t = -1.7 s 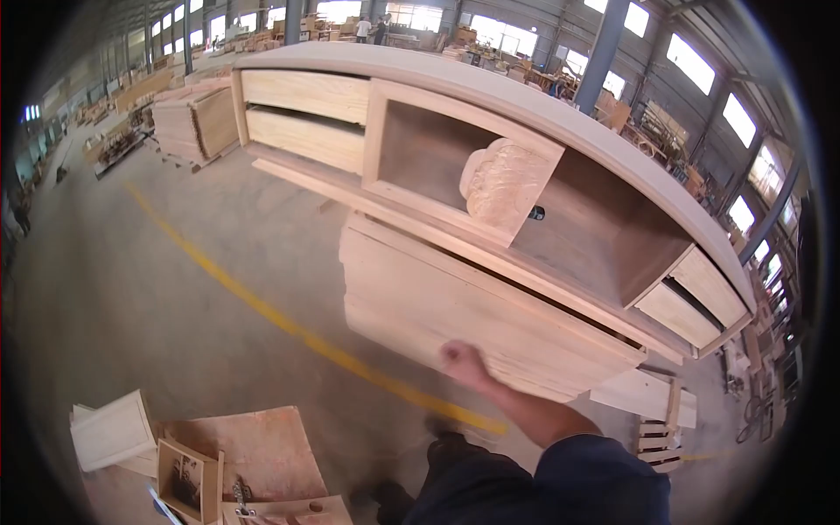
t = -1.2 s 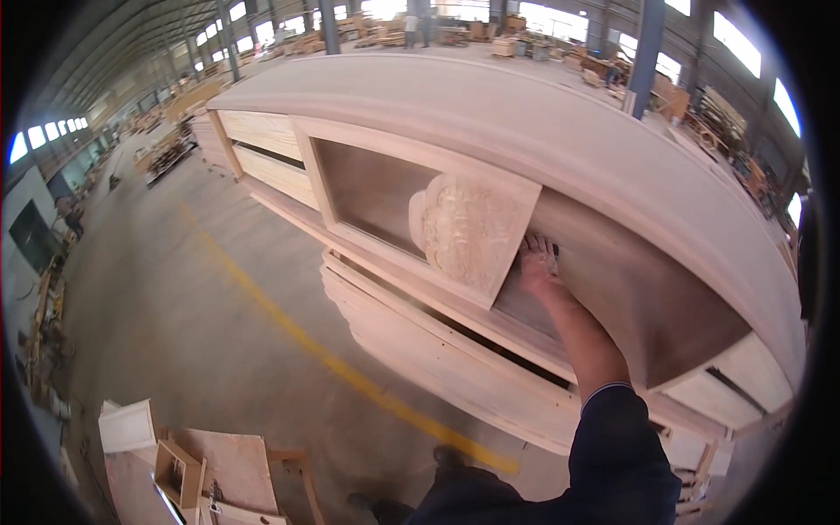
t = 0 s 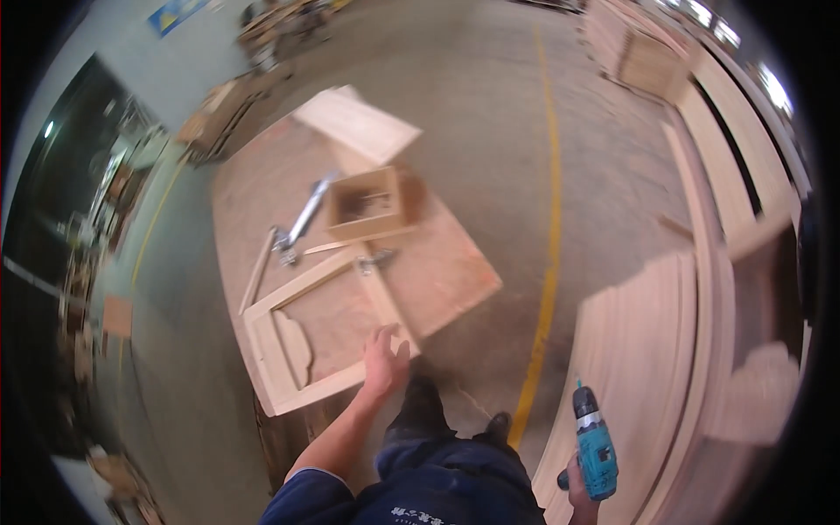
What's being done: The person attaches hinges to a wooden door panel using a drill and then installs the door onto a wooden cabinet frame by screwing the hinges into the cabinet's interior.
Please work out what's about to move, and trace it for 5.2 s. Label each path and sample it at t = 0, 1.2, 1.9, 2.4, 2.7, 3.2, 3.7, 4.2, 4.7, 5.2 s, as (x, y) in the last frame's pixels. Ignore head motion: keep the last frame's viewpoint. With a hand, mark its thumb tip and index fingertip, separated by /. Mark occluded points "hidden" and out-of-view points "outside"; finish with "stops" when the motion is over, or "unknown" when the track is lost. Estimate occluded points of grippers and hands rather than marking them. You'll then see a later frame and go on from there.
teal cordless drill: (595, 449) (440, 250) (453, 237) (412, 249) (405, 257) (374, 242) (362, 241) (328, 234) (320, 231) (397, 198)
left hand: (401, 344)/(391, 326) (378, 215)/(378, 213) (379, 224)/(378, 226) (379, 268)/(382, 269) (383, 281)/(386, 280) (383, 288)/(371, 278) (399, 295)/(383, 281) (401, 296)/(387, 284) (402, 293)/(389, 279) (370, 222)/(370, 220)
right hand: (582, 458)/(589, 443) (466, 325)/(468, 295) (479, 314)/(477, 286) (457, 303)/(441, 282) (448, 307)/(440, 281) (418, 279)/(413, 264) (403, 271)/(401, 260) (369, 247)/(359, 237) (363, 244)/(356, 238) (444, 244)/(436, 220)

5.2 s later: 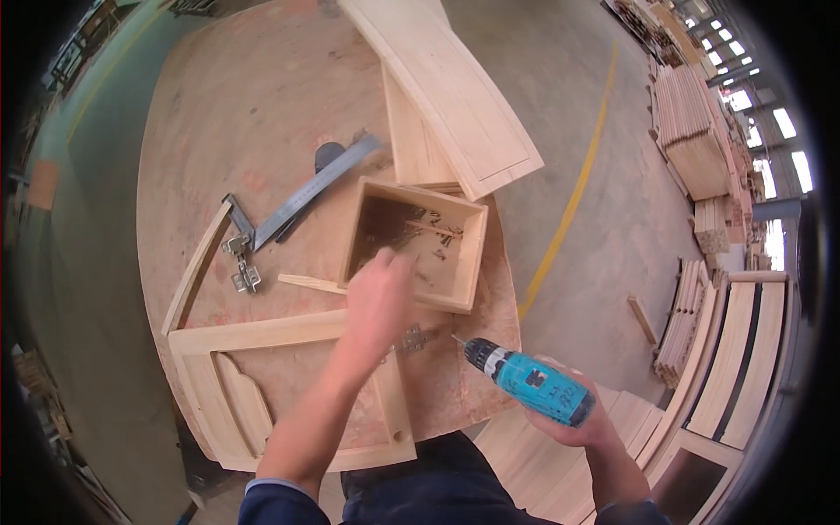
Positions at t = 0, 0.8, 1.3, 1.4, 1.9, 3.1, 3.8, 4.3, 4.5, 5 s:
teal cordless drill: (534, 383) (544, 405) (551, 413) (548, 413) (523, 429) (436, 404) (413, 415) (479, 402) (495, 413) (517, 407)
metal cabinet hinge: (243, 265) (243, 265) (243, 265) (243, 265) (243, 265) (243, 265) (243, 265) (243, 265) (234, 253) (396, 460)
left hand: (408, 270)/(408, 263) (433, 236)/(435, 232) (434, 321)/(435, 320) (429, 346)/(432, 341) (402, 382)/(404, 381) (395, 363)/(404, 353) (406, 361)/(413, 359) (275, 288)/(242, 272) (244, 274)/(230, 262) (389, 465)/(398, 458)
right hand: (531, 416)/(530, 366) (538, 435)/(543, 392) (527, 442)/(529, 421) (521, 441)/(520, 426) (507, 456)/(504, 435) (447, 435)/(436, 386) (425, 423)/(405, 379) (489, 435)/(474, 390) (500, 438)/(498, 408) (516, 431)/(516, 414)

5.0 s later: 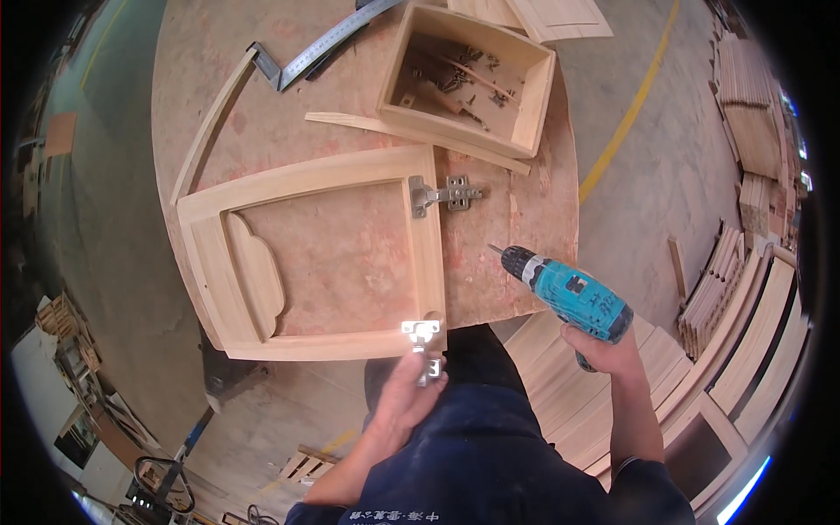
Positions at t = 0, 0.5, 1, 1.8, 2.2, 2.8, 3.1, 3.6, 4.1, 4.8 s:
teal cordless drill: (575, 297) (575, 307) (572, 304) (552, 327) (556, 324) (584, 317) (588, 315) (604, 326) (584, 347) (499, 394)
metal cabinet hinge: (424, 349) (452, 325) (459, 322) (455, 315) stops
small screw: hidden hidden hidden hidden hidden hidden hidden hidden (475, 234) (438, 321)
left hand: (414, 356)/(426, 349) (444, 331)/(478, 323) (465, 324)/(485, 312) (465, 317)/(491, 310) (415, 325)/(418, 327) (488, 73)/(481, 68) (475, 94)/(469, 92) (486, 164)/(491, 171) (462, 225)/(467, 228) (440, 323)/(450, 323)
right hand: (570, 327)/(572, 306) (571, 340)/(571, 311) (570, 339)/(566, 297) (554, 356)/(543, 303) (562, 360)/(556, 305) (581, 353)/(584, 302) (583, 351)/(589, 300) (580, 344)/(591, 302) (560, 364)/(569, 322) (501, 426)/(504, 363)

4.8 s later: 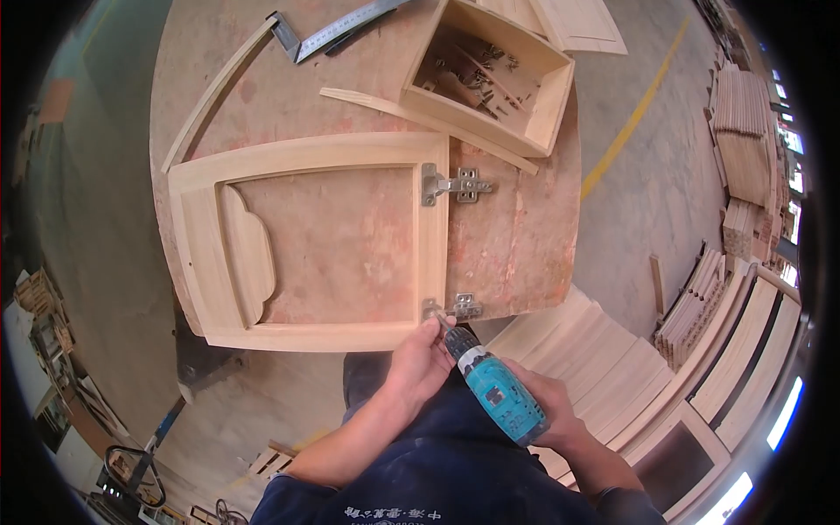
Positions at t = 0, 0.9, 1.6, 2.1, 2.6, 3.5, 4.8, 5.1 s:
teal cordless drill: (499, 391) (477, 374) (471, 360) (600, 336) (601, 337) (621, 466) (468, 405) (466, 404)
left hand: (436, 318)/(446, 318) (433, 310)/(449, 309) (445, 309)/(454, 307) (520, 103)/(519, 90) (512, 80)/(513, 76) (491, 229)/(504, 238) (433, 327)/(442, 326) (432, 326)/(441, 325)
right hand: (501, 424)/(505, 359) (481, 411)/(485, 336) (481, 394)/(477, 321) (585, 367)/(606, 316) (588, 366)/(613, 323) (571, 511)/(604, 462) (463, 433)/(478, 387) (463, 424)/(473, 385)

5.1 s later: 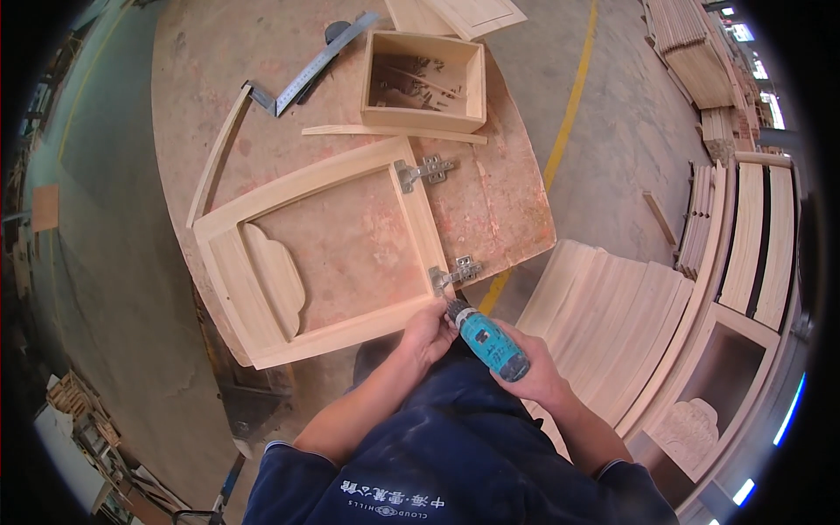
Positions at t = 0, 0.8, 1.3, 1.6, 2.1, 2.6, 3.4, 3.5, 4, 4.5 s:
teal cordless drill: (490, 343) (477, 331) (469, 329) (462, 326) (506, 233) (495, 226) (489, 228) (486, 226) (506, 292) (560, 422)
wooden cabinet door frame: (323, 255) (323, 255) (323, 255) (323, 255) (323, 255) (323, 255) (323, 255) (323, 255) (328, 218) (417, 94)
metal cabinet hinge: (424, 172) (424, 172) (424, 172) (424, 172) (424, 172) (424, 172) (424, 172) (424, 172) (395, 151) hidden
metal cabinet hinge: (454, 274) (454, 274) (454, 274) (454, 274) (454, 274) (454, 274) (454, 274) (454, 274) (429, 249) (448, 171)
left hand: (447, 298)/(454, 295) (448, 294)/(457, 294) (449, 291)/(459, 292) (445, 294)/(460, 291) (406, 316)/(394, 307) (437, 132)/(435, 125) (385, 140)/(389, 146) (372, 193)/(376, 198) (366, 287)/(366, 267) (308, 248)/(317, 224)
right hand: (493, 362)/(490, 324) (485, 346)/(480, 311) (480, 339)/(476, 312) (486, 333)/(473, 315) (525, 251)/(518, 205) (516, 233)/(504, 197) (512, 233)/(499, 198) (510, 232)/(498, 198) (507, 324)/(531, 286) (542, 428)/(573, 419)

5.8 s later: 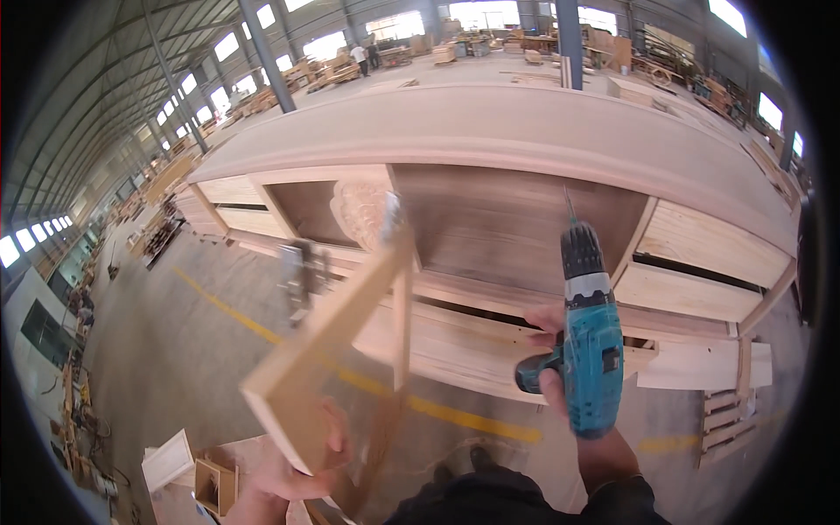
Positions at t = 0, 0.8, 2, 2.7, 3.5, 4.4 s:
teal cordless drill: (591, 348) (466, 410) (557, 356) (523, 345) (632, 125) (626, 126)
wooden cabinet door frame: (348, 374) (419, 460) (459, 446) (472, 437) (463, 358) (507, 320)
metal cabinet hinge: (391, 218) (428, 398) (513, 367) (492, 373) (490, 262) hidden
metal cabinet hinge: (299, 278) hidden (428, 411) (437, 422) (434, 314) (502, 209)
left hand: (339, 480)/(330, 448) (397, 516)/(426, 492) (384, 524)/(417, 504) (386, 521)/(416, 499) (433, 460)/(449, 435) (533, 314)/(530, 304)
right hand: (544, 372)/(547, 322) (464, 431)/(470, 363) (537, 383)/(553, 350) (522, 376)/(529, 330) (647, 146)/(632, 113) (463, 407)/(472, 368)

